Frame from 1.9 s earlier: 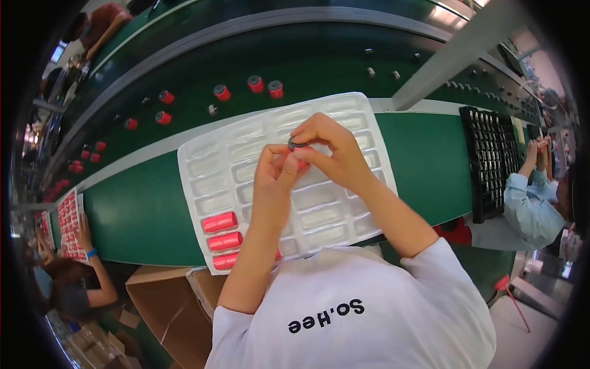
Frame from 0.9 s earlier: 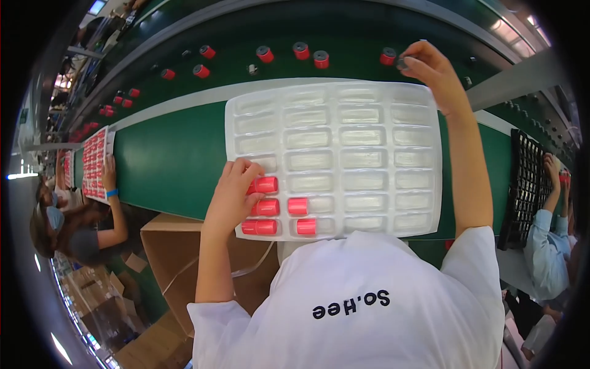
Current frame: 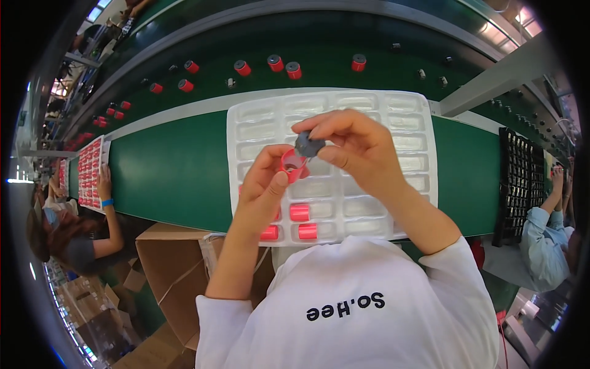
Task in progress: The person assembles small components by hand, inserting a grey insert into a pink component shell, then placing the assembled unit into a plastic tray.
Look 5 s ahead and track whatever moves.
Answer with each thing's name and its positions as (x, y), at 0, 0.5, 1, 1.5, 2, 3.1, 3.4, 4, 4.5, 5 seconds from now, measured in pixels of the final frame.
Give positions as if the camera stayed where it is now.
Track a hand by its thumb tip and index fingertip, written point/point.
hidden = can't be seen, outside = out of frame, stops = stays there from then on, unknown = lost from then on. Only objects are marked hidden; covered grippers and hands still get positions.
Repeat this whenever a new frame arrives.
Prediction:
pink shell: (293, 164) (315, 166) (327, 140) (330, 62) stops
pink shell: (247, 193) (247, 193) (247, 193) (239, 202) (261, 167) (281, 150) (327, 104) (373, 67) stops
pink shell: (300, 212) (300, 212) (300, 212) (300, 212) (300, 212) (300, 212) (300, 212) (301, 188) (318, 156) (322, 153)
grey insert: (309, 144) (319, 150) (327, 129) hidden hidden hidden hidden hidden hidden hidden
grey insert: hidden hidden hidden hidden (303, 107) (288, 139) (331, 91) hidden hidden hidden
left hand: (285, 171)/(290, 150) (298, 167)/(306, 150) (322, 148)/(318, 137) (246, 208)/(243, 195) (235, 168)/(259, 147) (271, 151)/(273, 141) (315, 153)/(299, 133) (306, 201)/(302, 191) (300, 146)/(311, 136) (306, 147)/(310, 138)
right hand: (321, 153)/(319, 136) (330, 161)/(324, 154) (337, 145)/(336, 131) (394, 61)/(396, 48) (309, 112)/(313, 97) (297, 151)/(294, 140) (337, 103)/(341, 89) (395, 70)/(396, 65) (332, 146)/(336, 132) (331, 159)/(331, 146)

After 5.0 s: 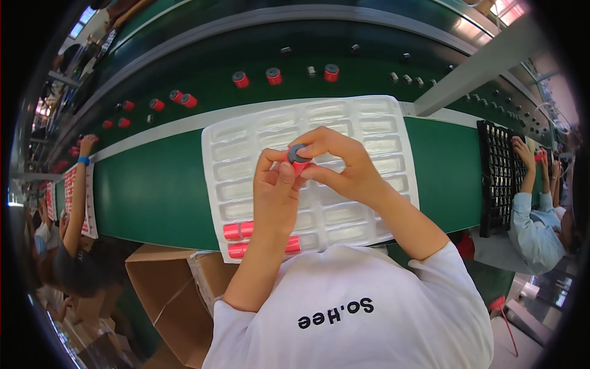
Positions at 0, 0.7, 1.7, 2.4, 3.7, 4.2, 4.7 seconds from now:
pink shell: (299, 165) (216, 95) stops
pink shell: (292, 244) (292, 246) (282, 170) (290, 170) (319, 65) stops
pink shell: (247, 229) (247, 229) (247, 229) (247, 229) (249, 234) (286, 179) (269, 186)
grey insert: hidden hidden hidden hidden hidden (321, 122) (276, 163)
left hand: (277, 162)/(282, 153) (299, 251)/(301, 241) (275, 178)/(270, 163) (290, 171)/(279, 164) (250, 241)/(254, 225) (289, 185)/(289, 159) (258, 179)/(270, 163)
right hand: (304, 172)/(303, 160) (397, 71)/(395, 63) (296, 173)/(296, 163) (304, 166)/(305, 156) (378, 64)/(383, 59) (335, 124)/(340, 111) (285, 174)/(280, 162)

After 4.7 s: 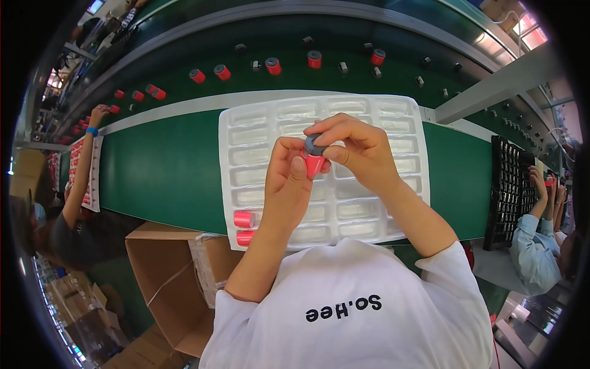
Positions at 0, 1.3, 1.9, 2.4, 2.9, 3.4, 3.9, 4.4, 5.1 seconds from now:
pink shell: (313, 163) (383, 70) (279, 62) stops
pink shell: (243, 219) hidden (238, 211) (298, 167) (307, 172) (312, 172) (348, 94) (338, 76) (326, 55)
pink shell: (263, 236) (263, 236) (263, 236) (263, 236) (263, 236) (263, 236) (263, 236) (272, 242) (298, 170)
grey insert: (315, 144) (384, 63) hidden hidden hidden hidden hidden hidden hidden
grey insert: hidden hidden hidden (313, 146) (308, 155) (315, 159) (351, 84) hidden hidden
left hand: (295, 157)/(306, 144) (279, 184)/(273, 168) (240, 223)/(234, 215) (273, 162)/(293, 155) (285, 162)/(297, 156) (295, 167)/(303, 161) (297, 184)/(286, 166) (273, 248)/(277, 233) (317, 177)/(292, 160)
right hand: (322, 156)/(319, 143) (379, 73)/(385, 69) (343, 82)/(344, 78) (326, 155)/(321, 133) (316, 165)/(313, 153) (324, 171)/(322, 158) (354, 97)/(357, 88) (345, 65)/(347, 58) (315, 164)/(312, 150)

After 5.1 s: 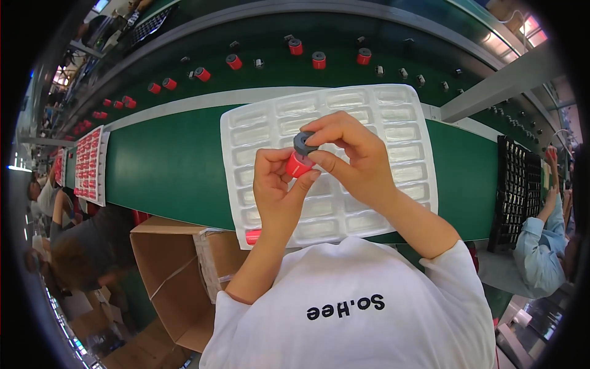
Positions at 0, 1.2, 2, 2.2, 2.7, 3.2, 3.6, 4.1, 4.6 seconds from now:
pink shell: (299, 165) (297, 165) (311, 103) (314, 90) (321, 62) stops
pink shell: (253, 236) (253, 236) (268, 237) (272, 237) (278, 237) (329, 140) (339, 146) (339, 160) (341, 172)
grey insert: (305, 143) (298, 157) hidden hidden hidden hidden hidden hidden hidden
grey insert: hidden hidden hidden (375, 76) (375, 103) (348, 112) (359, 123) (354, 139) (356, 155)
left hand: (316, 171)/(291, 154) (311, 165)/(291, 151) (265, 255)/(271, 243) (265, 255)/(266, 243) (278, 245)/(277, 239) (307, 130)/(325, 130) (324, 120)/(353, 147) (335, 131)/(352, 166) (334, 141)/(354, 167)
right hand: (313, 159)/(310, 144) (304, 170)/(307, 160) (363, 69)/(361, 61) (374, 77)/(370, 67) (371, 107)/(375, 98) (362, 115)/(360, 106) (366, 133)/(367, 123) (359, 150)/(358, 140) (358, 167)/(358, 153)

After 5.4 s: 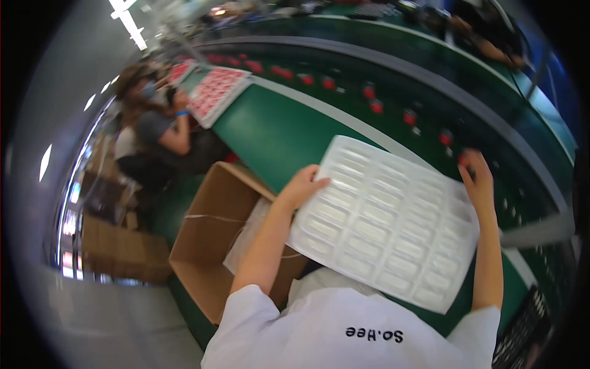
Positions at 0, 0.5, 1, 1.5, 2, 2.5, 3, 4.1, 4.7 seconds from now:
white plastic tray: (387, 220) (326, 206) (345, 201) (340, 207) (345, 211) (343, 207) (347, 211) (320, 201) (308, 232)
white plastic tray with clear film: (247, 238) (247, 238) (247, 238) (247, 238) (249, 251) (256, 247) (247, 246) (205, 249) (179, 127)
left hand: (328, 179)/(324, 172) (238, 238)/(240, 236) (250, 232)/(243, 222) (252, 237)/(241, 230) (253, 240)/(240, 233) (256, 241)/(245, 236) (247, 239)/(239, 236) (195, 249)/(188, 236) (146, 192)/(145, 185)
right hand: (463, 167)/(466, 165) (358, 241)/(351, 217) (331, 230)/(325, 215) (329, 230)/(325, 217) (336, 242)/(330, 229) (334, 230)/(329, 219) (332, 234)/(328, 223) (351, 231)/(347, 217) unknown

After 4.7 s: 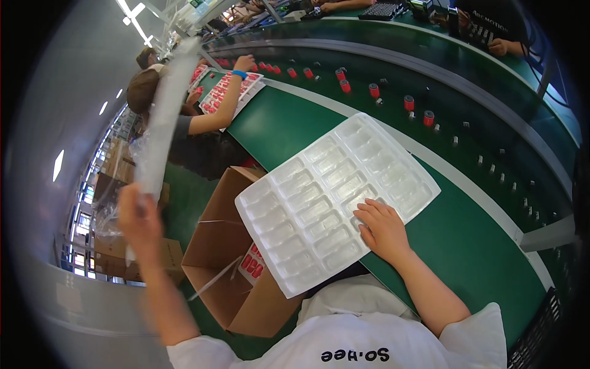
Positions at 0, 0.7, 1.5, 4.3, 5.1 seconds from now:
white plastic tray: (310, 238) (303, 277) (313, 290) outside outside
white plastic tray with clear film: (164, 129) (352, 195) (315, 210) outside outside
left hand: (144, 196)/(143, 190) (329, 244)/(341, 231) (342, 241)/(356, 238) unknown

